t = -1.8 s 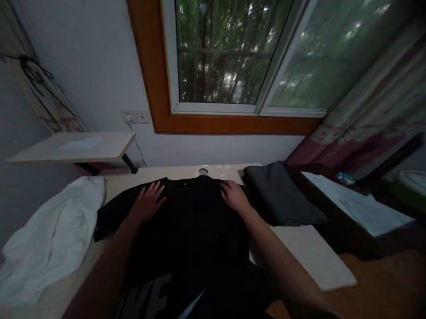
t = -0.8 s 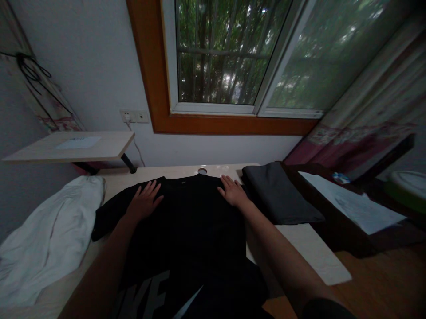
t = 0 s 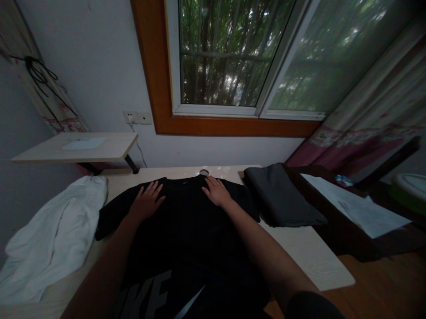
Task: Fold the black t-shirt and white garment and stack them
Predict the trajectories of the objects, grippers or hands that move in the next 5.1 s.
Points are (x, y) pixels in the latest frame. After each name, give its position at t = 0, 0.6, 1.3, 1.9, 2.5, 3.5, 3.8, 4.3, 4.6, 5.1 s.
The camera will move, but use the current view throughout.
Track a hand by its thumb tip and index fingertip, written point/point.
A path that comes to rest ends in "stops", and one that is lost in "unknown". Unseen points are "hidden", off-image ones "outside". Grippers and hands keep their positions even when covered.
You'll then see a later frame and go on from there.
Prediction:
black Nike t-shirt: (190, 251) (190, 251) (188, 247) (182, 245) (182, 245) (181, 244) (181, 245) (185, 246) stops
right hand: (203, 188)/(205, 179) (212, 187)/(213, 178) (229, 189)/(224, 184) (235, 194)/(234, 186) (237, 188)/(237, 176) (226, 206)/(225, 203) (227, 218)/(227, 212) (231, 206)/(228, 204) stops

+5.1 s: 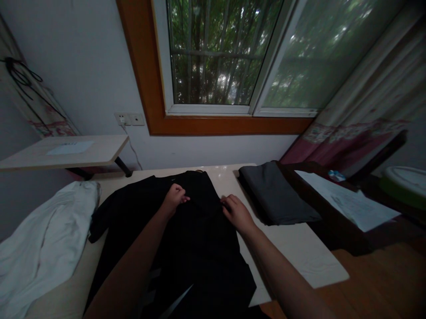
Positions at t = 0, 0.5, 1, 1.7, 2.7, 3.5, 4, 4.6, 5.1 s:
black Nike t-shirt: (180, 250) (180, 250) (180, 250) (180, 251) (179, 251) (183, 250) (192, 251) (196, 250) (195, 249)
left hand: (186, 189)/(182, 190) (182, 202)/(184, 196) (180, 197)/(184, 195) (181, 197)/(183, 191) (148, 195)/(143, 186) (169, 189)/(167, 181) (171, 197)/(170, 186) (171, 198)/(167, 187) (170, 187)/(163, 179)
right hand: (226, 208)/(220, 204) (225, 211)/(218, 207) (222, 209)/(217, 207) (194, 189)/(199, 179) (198, 188)/(201, 179) (201, 191)/(204, 182) (211, 191)/(213, 182) (211, 192)/(211, 181) (196, 194)/(196, 184)

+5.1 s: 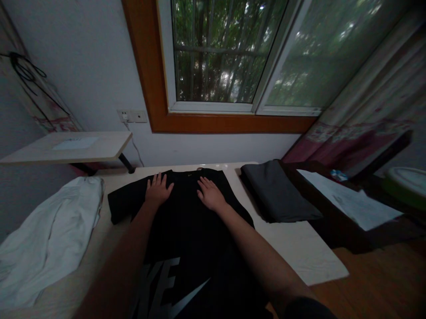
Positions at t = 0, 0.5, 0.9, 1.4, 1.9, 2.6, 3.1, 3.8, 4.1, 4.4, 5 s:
black Nike t-shirt: (197, 244) (197, 244) (197, 243) (197, 243) (198, 248) (198, 253) (198, 253) (198, 248) stops
left hand: (173, 184)/(165, 175) (170, 185)/(172, 178) (172, 184)/(171, 175) (173, 184)/(170, 174) (170, 192)/(166, 182) (170, 195)/(166, 185) (170, 196)/(166, 185) (173, 194)/(171, 183) (172, 193)/(169, 182) (171, 193)/(168, 182) (150, 199)/(152, 188)
right hand: (198, 191)/(198, 181) (208, 188)/(209, 179) (208, 183)/(210, 176) (210, 180)/(213, 173) (214, 185)/(217, 176) (209, 192)/(214, 182) (214, 190)/(219, 181) unknown

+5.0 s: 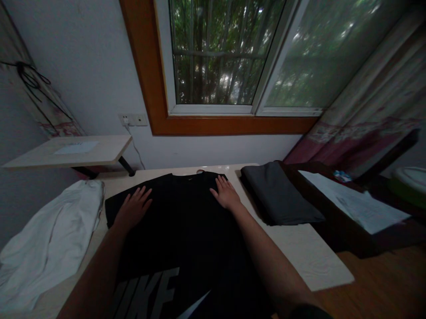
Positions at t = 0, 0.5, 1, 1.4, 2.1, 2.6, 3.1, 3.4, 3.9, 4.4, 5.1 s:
left hand: (149, 202)/(152, 191) (120, 202)/(117, 191) (118, 200)/(108, 188) (126, 197)/(128, 182) (162, 227)/(176, 217) (136, 226)/(140, 214) (134, 224)/(137, 220) (132, 225)/(139, 218) (131, 229)/(143, 220) (138, 222)/(142, 219) unknown
right hand: (211, 189)/(216, 179) (211, 189)/(216, 179) (212, 189)/(216, 179) (212, 189)/(216, 180) (212, 189)/(216, 180) (213, 189)/(211, 181) (175, 208)/(177, 199) (176, 209)/(174, 197) (182, 200)/(181, 190) stops

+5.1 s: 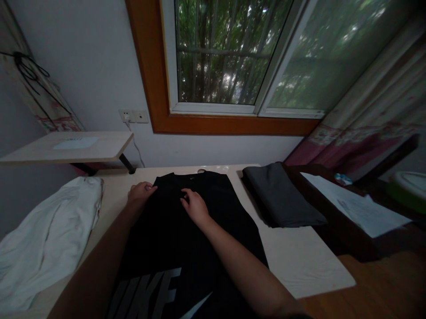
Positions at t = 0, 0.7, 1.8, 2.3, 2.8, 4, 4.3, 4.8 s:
black Nike t-shirt: (197, 251) (197, 251) (197, 251) (197, 251) (197, 253) (191, 239) (191, 235) (191, 236)
right hand: (183, 200)/(181, 191) (181, 203)/(179, 200) (187, 199)/(184, 197) (187, 202)/(184, 198) (212, 214)/(210, 200) (207, 209)/(207, 195) (207, 205)/(206, 191) (218, 217)/(216, 202)

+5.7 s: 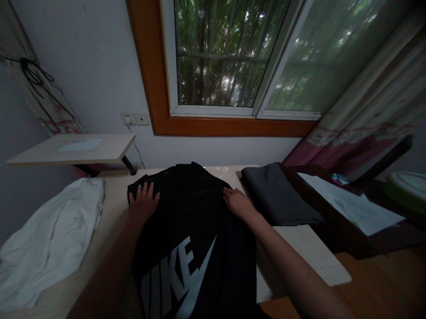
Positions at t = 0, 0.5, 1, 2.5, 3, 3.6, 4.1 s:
black Nike t-shirt: (193, 229) (196, 233) (192, 238) (193, 234) (190, 231) (185, 230) (182, 230)
left hand: (158, 194)/(152, 184) (154, 208)/(146, 198) (146, 213)/(140, 202) (159, 226)/(153, 209) (154, 234)/(147, 218) (147, 226)/(140, 213) (154, 207)/(156, 201)
right hand: (225, 197)/(222, 194) (218, 193)/(216, 187) (218, 226)/(214, 212) (215, 204)/(208, 193) (210, 193)/(205, 185) (230, 194)/(232, 192) (208, 214)/(204, 210)

